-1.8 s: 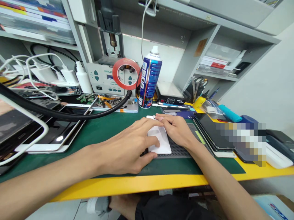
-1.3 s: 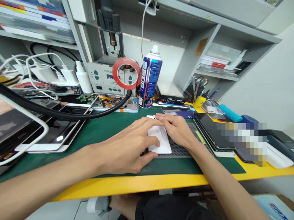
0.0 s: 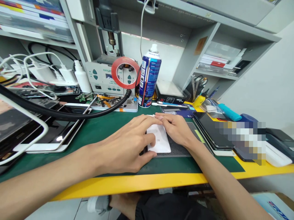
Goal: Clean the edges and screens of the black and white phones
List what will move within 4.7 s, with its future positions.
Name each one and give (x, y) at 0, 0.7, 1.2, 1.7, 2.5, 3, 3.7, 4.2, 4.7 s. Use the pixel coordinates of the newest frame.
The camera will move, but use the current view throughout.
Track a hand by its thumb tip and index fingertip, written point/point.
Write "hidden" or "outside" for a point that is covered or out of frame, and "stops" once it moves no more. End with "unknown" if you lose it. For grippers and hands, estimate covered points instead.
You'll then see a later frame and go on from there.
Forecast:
left hand: (155, 153)/(151, 150) (155, 153)/(152, 150) (154, 152)/(155, 149) (155, 152)/(157, 151) (156, 153)/(153, 148) (155, 152)/(155, 149) (153, 129)/(153, 129) (152, 125)/(152, 127) (153, 124)/(151, 128)
right hand: (160, 117)/(153, 117) (160, 117)/(153, 117) (161, 117)/(153, 117) (160, 117)/(153, 117) (160, 117)/(153, 117) (160, 117)/(153, 117) (162, 119)/(156, 116) (165, 117)/(161, 114) (147, 130)/(145, 131)

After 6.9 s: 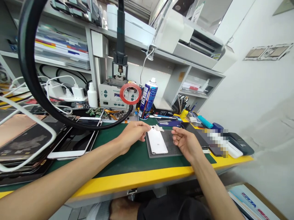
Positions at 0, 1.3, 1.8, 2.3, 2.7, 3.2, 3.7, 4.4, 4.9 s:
small white cleaning cloth: (159, 128) (156, 147) (158, 146) (153, 130) (146, 130) (142, 140) (146, 151) (155, 152) (156, 149)
left hand: (152, 128)/(150, 131) (152, 127)/(147, 133) (146, 122)/(147, 125) (145, 116)/(147, 123) (144, 116)/(147, 122) (143, 116)/(147, 122) (144, 116)/(149, 124) (146, 116)/(150, 125) (147, 116)/(150, 124)
right hand: (174, 130)/(173, 128) (159, 173)/(152, 152) (163, 167)/(159, 146) (152, 139)/(154, 130) (146, 136)/(146, 128) (144, 163)/(144, 141) (148, 182)/(147, 153) (159, 175)/(159, 152) (155, 160)/(158, 143)

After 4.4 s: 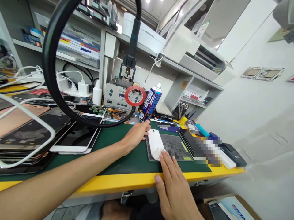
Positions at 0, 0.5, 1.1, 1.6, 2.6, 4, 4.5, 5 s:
small white cleaning cloth: (158, 154) (158, 152) (151, 136) (148, 130) (154, 160) (150, 134) (150, 135) (153, 138)
right hand: (157, 178)/(159, 155) (154, 163)/(158, 146) (149, 142)/(153, 132) (143, 134)/(147, 126) (151, 175)/(152, 150) (147, 136)/(152, 128) (143, 136)/(146, 126) (146, 145)/(149, 130)

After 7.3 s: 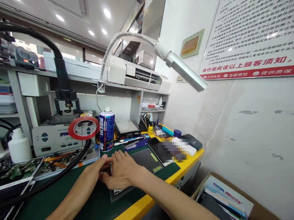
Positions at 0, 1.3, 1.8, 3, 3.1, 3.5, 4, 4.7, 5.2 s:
small white cleaning cloth: hidden (120, 201) (123, 180) (107, 168) (107, 176) (114, 200) (123, 189) (113, 166) (109, 166)
right hand: (99, 178)/(112, 154) (117, 209)/(116, 187) (114, 200)/(121, 172) (92, 197)/(106, 165) (92, 207)/(107, 171) outside/(116, 188) (119, 214)/(125, 180) (106, 174)/(116, 157) (101, 173)/(107, 157)

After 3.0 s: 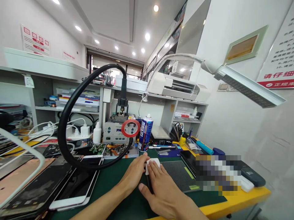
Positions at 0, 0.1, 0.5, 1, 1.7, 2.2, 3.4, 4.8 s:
small white cleaning cloth: (148, 166) (148, 173) (154, 197) (161, 191) (151, 166) (148, 165) (151, 188) (152, 170)
left hand: (146, 152)/(150, 158) (145, 152)/(149, 158) (147, 152)/(152, 161) (148, 154)/(153, 161) (147, 153)/(153, 161) (148, 154)/(154, 160) (150, 155)/(154, 162) (153, 157)/(158, 165)
right hand: (140, 186)/(146, 163) (141, 194)/(147, 169) outside/(155, 188) (160, 213)/(162, 184) (147, 171)/(153, 159) (143, 168)/(145, 156) (148, 218)/(152, 182) (150, 180)/(153, 163)

